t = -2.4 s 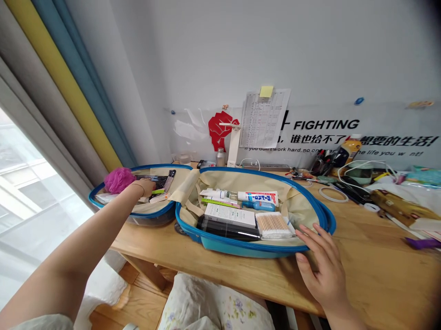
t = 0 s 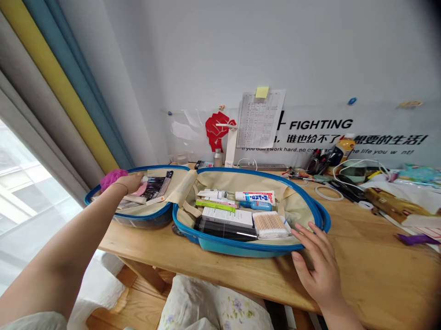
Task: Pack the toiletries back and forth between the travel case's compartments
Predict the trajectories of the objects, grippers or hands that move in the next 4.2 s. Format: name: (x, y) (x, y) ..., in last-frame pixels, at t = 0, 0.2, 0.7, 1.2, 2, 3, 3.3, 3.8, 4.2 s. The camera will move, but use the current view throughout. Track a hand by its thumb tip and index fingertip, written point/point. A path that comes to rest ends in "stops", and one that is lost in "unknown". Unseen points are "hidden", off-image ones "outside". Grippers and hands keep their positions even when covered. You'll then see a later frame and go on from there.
small white bottle: hidden (193, 162) (218, 189) (215, 189) (215, 189) hidden hidden hidden hidden
small printed tube: hidden hidden hidden hidden (158, 194) (217, 186) stops

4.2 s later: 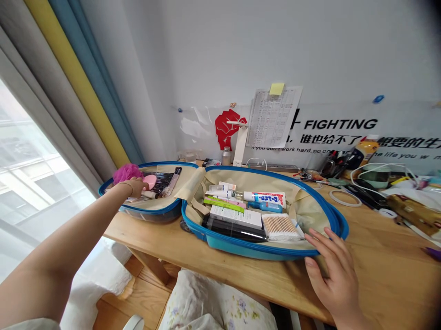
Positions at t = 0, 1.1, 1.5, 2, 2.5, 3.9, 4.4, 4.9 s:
cream cylindrical tube: (147, 193) (227, 183) (230, 185) stops
pink oval soap: (149, 181) (149, 181) (149, 181) (151, 179) hidden (262, 199) stops
left hand: (145, 197)/(148, 191) (224, 185)/(224, 181) (220, 179)/(225, 177) (160, 177)/(157, 174) unknown

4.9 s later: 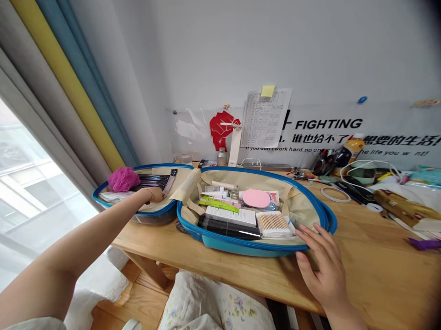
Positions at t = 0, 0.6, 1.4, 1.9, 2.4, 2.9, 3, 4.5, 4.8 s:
small clear bottle: (160, 194) (225, 184) (225, 187) hidden hidden hidden hidden hidden hidden
magenta bath pouf: (123, 180) (123, 180) (123, 180) (133, 166) (143, 155) (285, 191) (287, 196) (283, 197) (283, 197)
white flat packet: (116, 196) (116, 196) (116, 196) (116, 196) (116, 196) (116, 196) (116, 196) (140, 173) (212, 160)
left hand: (168, 197)/(163, 196) (225, 186)/(224, 183) (223, 187)/(227, 185) unknown

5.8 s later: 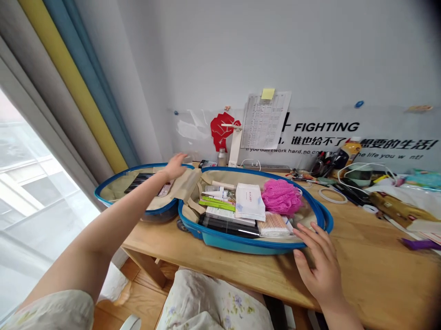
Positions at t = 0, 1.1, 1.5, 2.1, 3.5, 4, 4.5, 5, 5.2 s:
blue travel case: (215, 206) (215, 206) (215, 206) (215, 206) (265, 217) (273, 217) stops
dark toothbrush multipack: (143, 184) (215, 185) (218, 200) (219, 199) (301, 217) (303, 216) (308, 215) (332, 205) (324, 166)
left hand: (188, 170)/(189, 158) (195, 197)/(207, 186) (194, 207)/(215, 203) (203, 199)/(207, 188) (225, 242)/(222, 239) (226, 244)/(230, 237) (167, 226)/(171, 210) stops
right hand: (297, 249)/(292, 230) (296, 248)/(293, 229) (297, 249)/(293, 230) (293, 250)/(291, 230) (424, 273)/(424, 288) (307, 217)/(313, 210) (295, 210)/(308, 200) (320, 188)/(337, 174) (321, 141)/(337, 127)

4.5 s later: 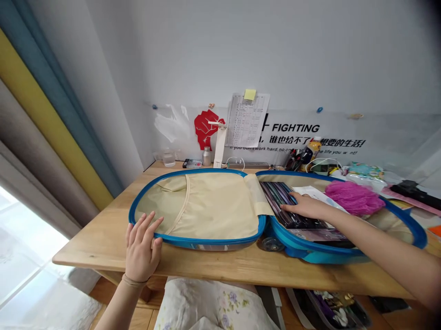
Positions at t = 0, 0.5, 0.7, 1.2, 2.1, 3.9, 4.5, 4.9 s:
white flat packet: (317, 195) (317, 195) (317, 195) (317, 195) (317, 195) (268, 169) (159, 214) (172, 213)
dark toothbrush multipack: (289, 205) (308, 194) (304, 161) (194, 194) (189, 194) (192, 192) stops
right hand: (279, 202)/(287, 192) (299, 181)/(310, 168) (302, 140)/(312, 127) (185, 180)/(180, 177) (179, 211)/(172, 197) (273, 179)/(266, 165) (157, 226)/(157, 212) (200, 171)/(193, 171)

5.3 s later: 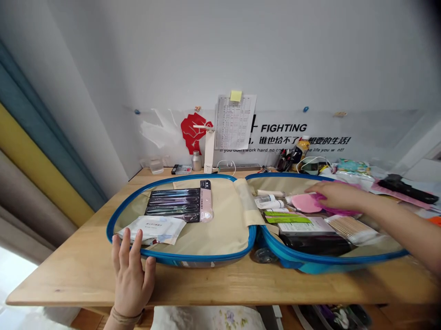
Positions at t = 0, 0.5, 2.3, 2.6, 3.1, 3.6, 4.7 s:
pink oval soap: (306, 203) (300, 200) (196, 231) stops
magenta bath pouf: (334, 205) (334, 205) (323, 197) (322, 166) (136, 198) (140, 203) (140, 203)

